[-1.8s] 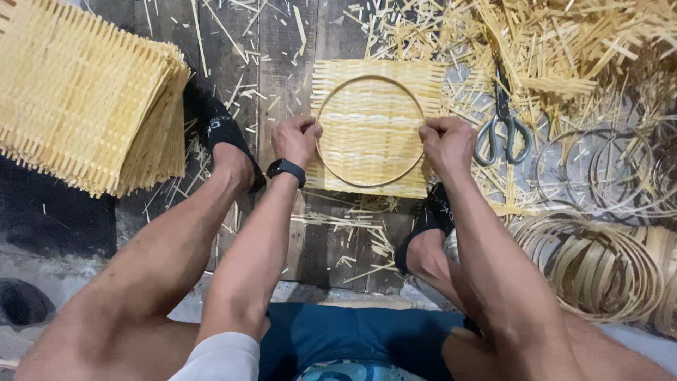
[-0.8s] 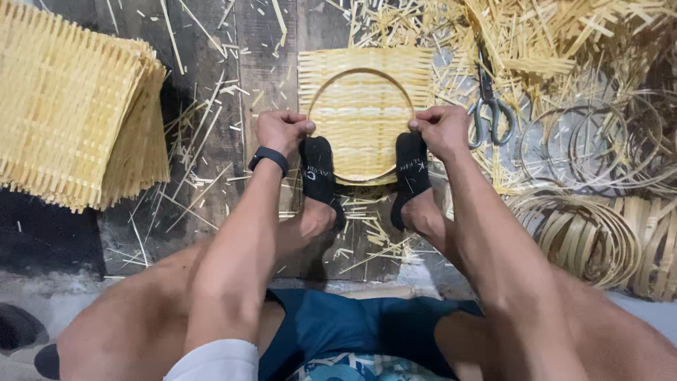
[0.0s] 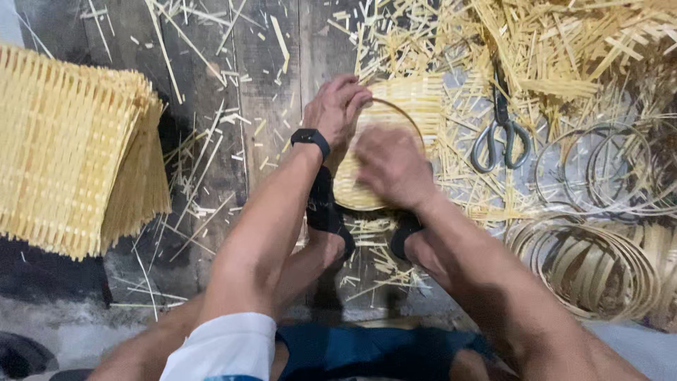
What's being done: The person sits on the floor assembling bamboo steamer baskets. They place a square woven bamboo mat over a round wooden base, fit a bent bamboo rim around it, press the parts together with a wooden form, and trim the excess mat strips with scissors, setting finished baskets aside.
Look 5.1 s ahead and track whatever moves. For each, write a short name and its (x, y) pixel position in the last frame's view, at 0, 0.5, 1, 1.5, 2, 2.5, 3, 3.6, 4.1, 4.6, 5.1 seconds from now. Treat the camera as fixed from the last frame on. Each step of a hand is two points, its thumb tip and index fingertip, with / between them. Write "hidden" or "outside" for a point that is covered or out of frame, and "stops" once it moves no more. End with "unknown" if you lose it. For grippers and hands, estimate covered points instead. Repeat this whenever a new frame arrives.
thin bamboo rim hoop: (376, 153) (368, 154) (369, 153) (368, 156) (359, 150) (374, 130) (371, 147) (377, 157) (378, 157) (374, 159) (374, 163)
woven bamboo mat: (376, 148) (368, 153) (369, 153) (368, 156) (360, 150) (374, 130) (371, 147) (377, 159) (376, 155) (372, 157) (373, 159)
round wooden form with handle: hidden hidden hidden hidden (361, 146) (378, 133) (373, 147) (378, 159) stops
large metal scissors: (500, 119) (500, 119) (500, 119) (500, 119) (502, 113) (491, 186) (434, 138) (429, 129) (434, 131) (439, 134) (426, 132)
left hand: (369, 91)/(369, 88) (377, 80)/(363, 96) (364, 78)/(346, 109) (380, 119)/(367, 112) (341, 186)/(333, 139) (390, 166)/(396, 113) (394, 163)/(372, 113) (378, 175)/(403, 135) (398, 178)/(396, 137) (380, 194)/(405, 155) (395, 170)/(354, 127)
right hand: (357, 165)/(360, 150) (391, 95)/(390, 110) (395, 81)/(395, 113) (467, 90)/(474, 90) (485, 147)/(512, 132) (471, 200)/(488, 204) (439, 158)/(465, 144) (444, 148)/(468, 134) (454, 144)/(466, 139) (447, 143)/(462, 130) (435, 149)/(461, 129)

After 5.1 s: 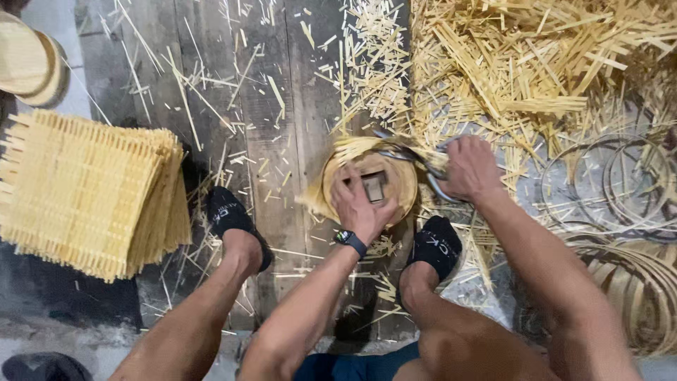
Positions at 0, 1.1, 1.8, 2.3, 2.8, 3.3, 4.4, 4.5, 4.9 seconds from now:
woven bamboo mat: (367, 187) (365, 187) (367, 190) (364, 192) (364, 195) (364, 195) (369, 199) stops
large metal scissors: (421, 159) (429, 160) (433, 162) (423, 160) (419, 161) (462, 134) (423, 181) stops
left hand: (391, 197)/(346, 159) (392, 191)/(360, 156) (384, 224)/(393, 179) (383, 224)/(392, 200) (380, 228)/(392, 217) (391, 203)/(391, 200) (398, 211)/(364, 166) stops
right hand: (434, 175)/(458, 154) (437, 171)/(455, 155) (444, 168)/(458, 155) (436, 171)/(455, 155) (438, 169)/(455, 153) (458, 156)/(483, 148) (429, 203)/(454, 183) (436, 201)/(454, 191) (436, 204)/(460, 185)

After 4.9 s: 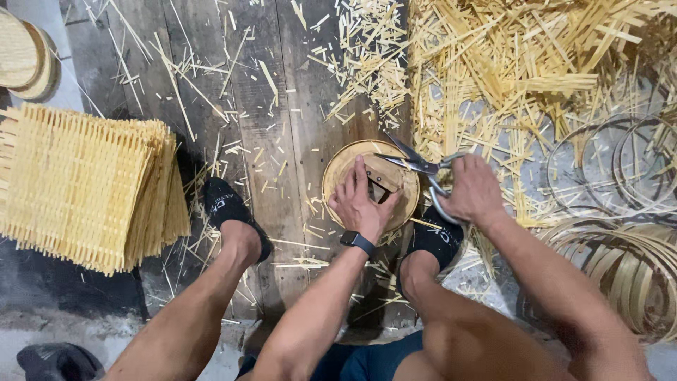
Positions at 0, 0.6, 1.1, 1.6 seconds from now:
large metal scissors: (427, 168) (490, 132) (486, 136) (486, 136)
left hand: (399, 196)/(357, 155) (359, 148)/(338, 129) (383, 143)/(375, 142) (342, 176)/(336, 173)
right hand: (437, 190)/(462, 169) (484, 159)/(522, 141) (409, 170)/(415, 171) (417, 187)/(414, 189)

